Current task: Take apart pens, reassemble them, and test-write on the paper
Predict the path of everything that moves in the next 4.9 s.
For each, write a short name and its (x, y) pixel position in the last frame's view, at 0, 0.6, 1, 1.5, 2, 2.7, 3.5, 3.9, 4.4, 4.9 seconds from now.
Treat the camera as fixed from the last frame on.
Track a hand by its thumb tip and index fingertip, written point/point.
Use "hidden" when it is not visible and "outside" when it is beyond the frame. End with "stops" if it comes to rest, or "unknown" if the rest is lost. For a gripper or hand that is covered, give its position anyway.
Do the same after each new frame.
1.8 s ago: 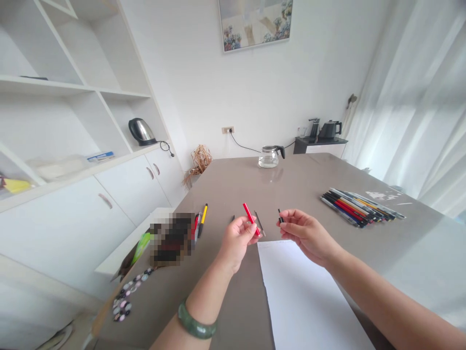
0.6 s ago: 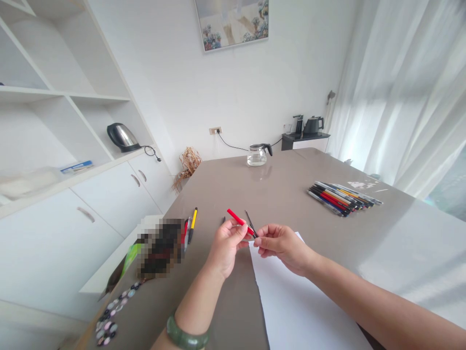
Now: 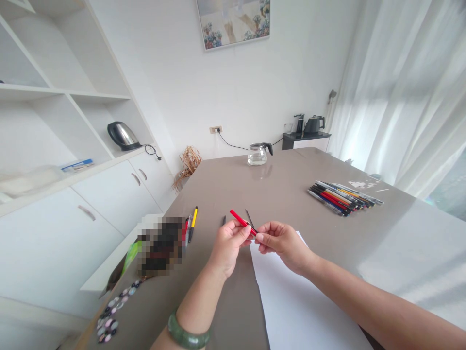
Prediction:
red pen barrel: (242, 223) (243, 222) (245, 221) (231, 213) (239, 215) (263, 231) (263, 230) (261, 229) (221, 207) (227, 208)
thin ink refill: (250, 221) (250, 221) (250, 221) (250, 221) (249, 212) (292, 192) (280, 209) (276, 210) (218, 184) (226, 186)
left hand: (250, 227)/(250, 226) (250, 227)/(251, 227) (250, 227)/(253, 226) (235, 219)/(236, 217) (242, 223)/(244, 221) (261, 239)/(261, 237) (263, 239)/(263, 237) (262, 237)/(263, 236) (227, 214)/(226, 211) (230, 217)/(231, 214)
right hand: (259, 235)/(259, 237) (259, 237)/(260, 239) (260, 240)/(260, 244) (258, 220)/(258, 222) (257, 221)/(254, 219) (289, 196)/(288, 197) (278, 213)/(273, 215) (273, 215)/(269, 219) (253, 217)/(255, 218) (244, 223)/(245, 220)

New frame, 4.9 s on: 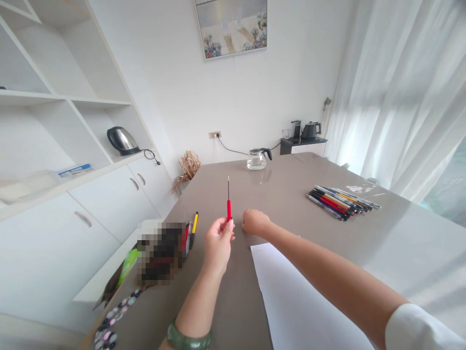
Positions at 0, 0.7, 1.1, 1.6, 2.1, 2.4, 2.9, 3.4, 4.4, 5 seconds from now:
red pen barrel: (229, 214) (253, 227) (263, 236) (265, 237) (264, 238) (263, 238) (242, 219) (204, 209) (261, 232) (264, 235)
thin ink refill: (229, 192) (262, 206) (279, 218) (281, 221) (279, 223) (278, 223) (249, 200) (201, 186) (278, 218) (281, 221)
small metal spring: hidden hidden (295, 205) (294, 207) (286, 216) (285, 217) (252, 191) (200, 177) (284, 211) (287, 214)
black pen grip section: (226, 228) (226, 228) (226, 228) (226, 228) (226, 228) (226, 228) (225, 230) (223, 232) (318, 196) (309, 203)
left hand: (233, 222)/(233, 219) (254, 235)/(256, 235) (263, 244)/(265, 244) (263, 245)/(265, 245) (263, 245)/(265, 245) (262, 245)/(264, 245) (243, 228)/(243, 225) (208, 216)/(208, 213) (259, 239)/(262, 238) (260, 241)/(263, 240)
right hand: (245, 229)/(246, 225) (273, 213)/(269, 213) (302, 205)/(300, 205) (301, 206)/(299, 206) (291, 216)/(288, 216) (290, 217)/(286, 218) (276, 227)/(274, 229) (218, 226)/(229, 225) (325, 196)/(327, 196) (313, 205)/(317, 203)

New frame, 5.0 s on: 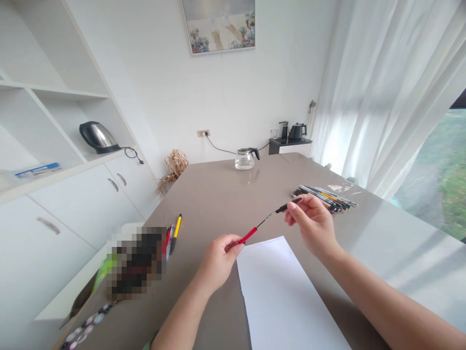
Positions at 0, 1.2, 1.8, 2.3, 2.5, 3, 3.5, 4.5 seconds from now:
black pen grip section: (288, 205) (277, 215) (269, 223) (268, 224) (268, 224) (268, 227) (267, 232) (265, 234)
left hand: (242, 244)/(245, 243) (243, 246)/(247, 245) (243, 246)/(248, 247) (244, 247)/(247, 248) (245, 247)/(248, 248) (243, 248)/(246, 249) (243, 246)/(247, 253) (242, 244)/(242, 253)
right hand: (292, 206)/(297, 204) (281, 216)/(284, 214) (272, 223)/(273, 221) (271, 224)/(271, 224) (271, 224)/(269, 222) (271, 225)/(273, 231) (270, 226)/(277, 236) (266, 231)/(272, 238)

